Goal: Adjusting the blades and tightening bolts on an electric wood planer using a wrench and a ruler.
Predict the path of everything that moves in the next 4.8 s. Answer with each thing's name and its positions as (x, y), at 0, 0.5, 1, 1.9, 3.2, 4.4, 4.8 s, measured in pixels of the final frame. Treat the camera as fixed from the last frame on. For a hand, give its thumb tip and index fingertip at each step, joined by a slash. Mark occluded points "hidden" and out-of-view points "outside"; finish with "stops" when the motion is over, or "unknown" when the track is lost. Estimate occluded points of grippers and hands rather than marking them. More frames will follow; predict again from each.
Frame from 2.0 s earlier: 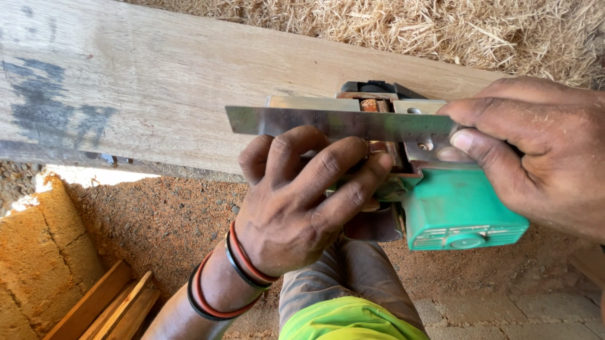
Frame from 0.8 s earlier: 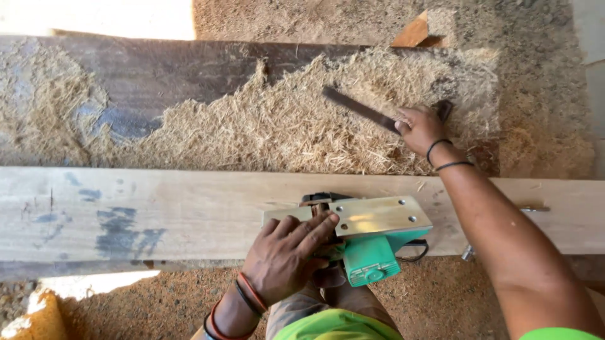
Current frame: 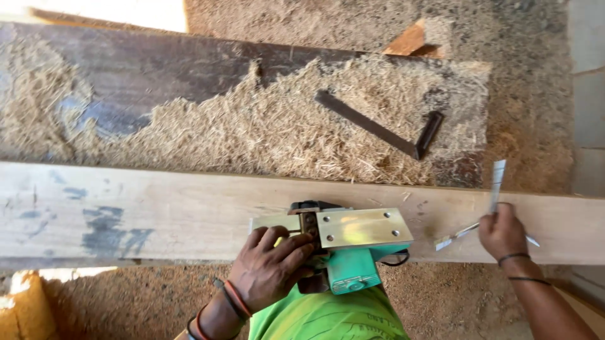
Y-shaped metal socket wrench: (493, 219) (434, 170) (338, 165) (321, 162) (338, 169) (317, 162) (331, 161)
green electric wood planer: (336, 241) (333, 240) (321, 233) stops
left hand: (309, 273)/(312, 248) (302, 267)/(312, 245) (299, 264)/(309, 240) (300, 265)/(309, 238) (299, 263)/(310, 238) stops
right hand: (489, 215)/(494, 210) (432, 190)/(422, 184) (351, 180)/(349, 172) (344, 171)/(341, 163) (369, 179)/(347, 180) (346, 169)/(340, 159) (354, 168)/(348, 155)

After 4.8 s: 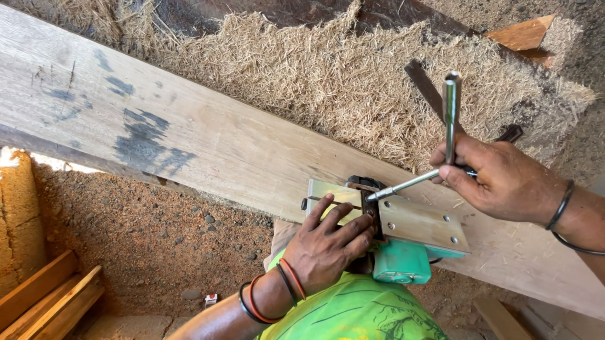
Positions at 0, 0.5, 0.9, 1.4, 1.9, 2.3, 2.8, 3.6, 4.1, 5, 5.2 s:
Y-shaped metal socket wrench: (450, 169) (462, 174) (461, 171) (454, 166) (534, 147) (523, 161) (451, 162) (443, 162) stops
right hand: (440, 175)/(435, 158) (462, 199)/(445, 189) (463, 195)/(444, 193) (461, 183)/(437, 176) (523, 157)/(520, 115) (499, 169)/(488, 143) (455, 176)/(414, 168) (441, 171)/(409, 165) (428, 181)/(409, 167) (426, 185)/(410, 172) (426, 187)/(411, 172)

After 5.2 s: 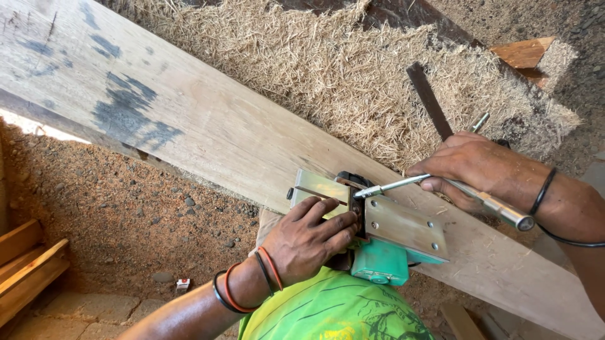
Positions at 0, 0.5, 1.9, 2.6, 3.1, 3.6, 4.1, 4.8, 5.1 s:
Y-shaped metal socket wrench: (440, 175) (441, 197) (460, 204) stops
green electric wood planer: (372, 227) (375, 220) (389, 229) (386, 228) (383, 226) (384, 224) stops
left hand: (337, 245)/(356, 225) (348, 239)/(362, 233) (348, 245)/(361, 225) (346, 243)/(359, 225) stops
right hand: (418, 194)/(405, 177) (425, 202)/(432, 206) (447, 216)/(425, 202) (445, 219)/(429, 204) (454, 209)/(440, 193) (447, 200)/(443, 188) (449, 193)/(440, 191) (450, 187)/(440, 190) (452, 186)/(441, 190)

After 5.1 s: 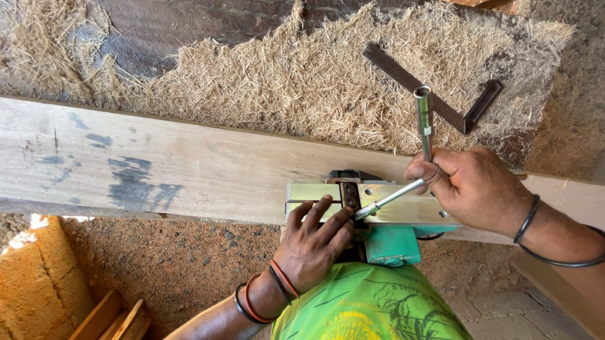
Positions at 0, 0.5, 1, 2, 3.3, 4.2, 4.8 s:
Y-shaped metal socket wrench: (429, 177) (432, 177) (430, 178) (419, 150) (410, 159) (421, 152) (424, 147)
right hand: (415, 168)/(412, 173) (418, 170)/(416, 173) (415, 169)/(415, 172) (409, 157)/(406, 154) (427, 180)/(403, 160) (426, 163)/(412, 155) (420, 157)/(407, 156)

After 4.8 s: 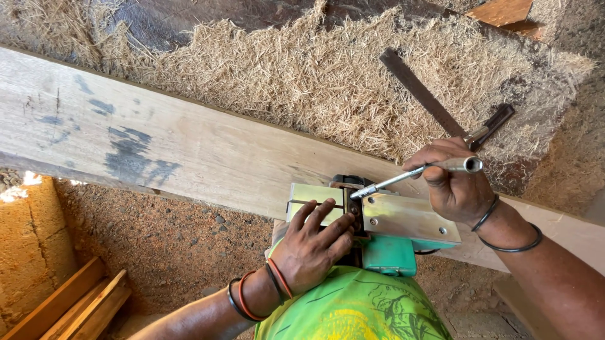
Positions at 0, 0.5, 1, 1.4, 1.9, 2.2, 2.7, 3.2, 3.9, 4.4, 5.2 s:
steel try square with dark handle: (441, 116) (441, 116) (441, 116) (441, 116) (441, 116) (430, 137) (463, 165) (376, 205) (371, 203) (369, 203) (367, 200)
Y-shaped metal socket wrench: (430, 166) (430, 166) (431, 168) (486, 158) (482, 231) (474, 233) (474, 233) (474, 233) hidden hidden hidden
green electric wood planer: (372, 225) (373, 224) (372, 226) (368, 230) (363, 238) (363, 248) (368, 240) (369, 237) (370, 233) stops
left hand: (341, 250)/(347, 234) (339, 250)/(348, 231) (337, 250)/(346, 233) (333, 249)/(343, 233) (327, 255)/(347, 234) (335, 263)/(351, 239) (339, 254)/(344, 237) (342, 250)/(345, 230) stops
right hand: (425, 176)/(411, 172) (422, 171)/(409, 167) (414, 178)/(415, 172) (473, 170)/(471, 161) (477, 229)/(485, 227) (437, 138)/(447, 129) (460, 159)/(462, 150) (395, 192)/(396, 177) (390, 195)/(390, 180) stops

